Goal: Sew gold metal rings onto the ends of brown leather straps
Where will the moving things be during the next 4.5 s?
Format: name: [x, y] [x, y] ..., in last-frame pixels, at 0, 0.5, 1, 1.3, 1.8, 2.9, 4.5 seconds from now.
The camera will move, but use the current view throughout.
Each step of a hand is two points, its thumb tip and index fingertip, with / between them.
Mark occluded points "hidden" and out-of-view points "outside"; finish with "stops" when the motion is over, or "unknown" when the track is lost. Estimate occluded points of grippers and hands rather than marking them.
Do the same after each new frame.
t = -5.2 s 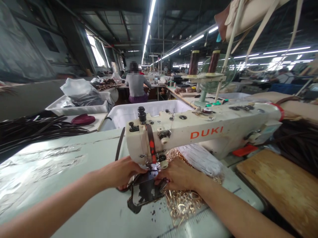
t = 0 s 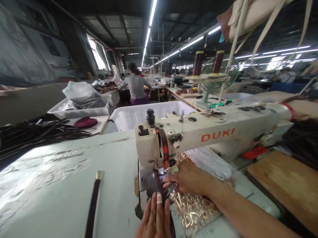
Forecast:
brown leather strap with gold clasps: [160, 187] [160, 186] [159, 185] [160, 186] [160, 185] [160, 187] [157, 175]

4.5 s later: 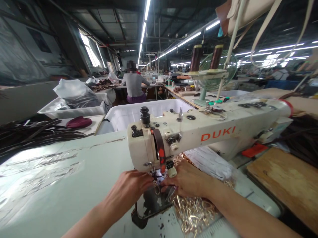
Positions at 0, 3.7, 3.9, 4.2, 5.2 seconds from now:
brown leather strap: hidden [86, 181] [86, 169] [68, 186] [71, 180]
metal thread snips: [171, 193] outside outside [191, 213] [181, 170]
right hand: [168, 189]/[164, 188] outside outside [183, 215]/[186, 223] [185, 174]/[183, 175]

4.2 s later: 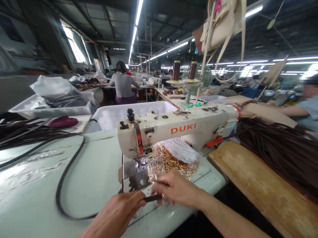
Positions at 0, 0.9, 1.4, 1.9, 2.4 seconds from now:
brown leather strap: [70, 165] [70, 163] [69, 166] [65, 167] [59, 171]
metal thread snips: [161, 182] [160, 159] [162, 156] [159, 162] [172, 156]
left hand: [143, 203]/[142, 211] [139, 189]/[144, 188] [143, 190]/[146, 194] [139, 193]/[144, 195] [141, 192]/[146, 193]
right hand: [156, 182]/[158, 190] [163, 162]/[162, 162] [161, 163]/[162, 162] [161, 165]/[159, 161] [170, 157]/[168, 159]

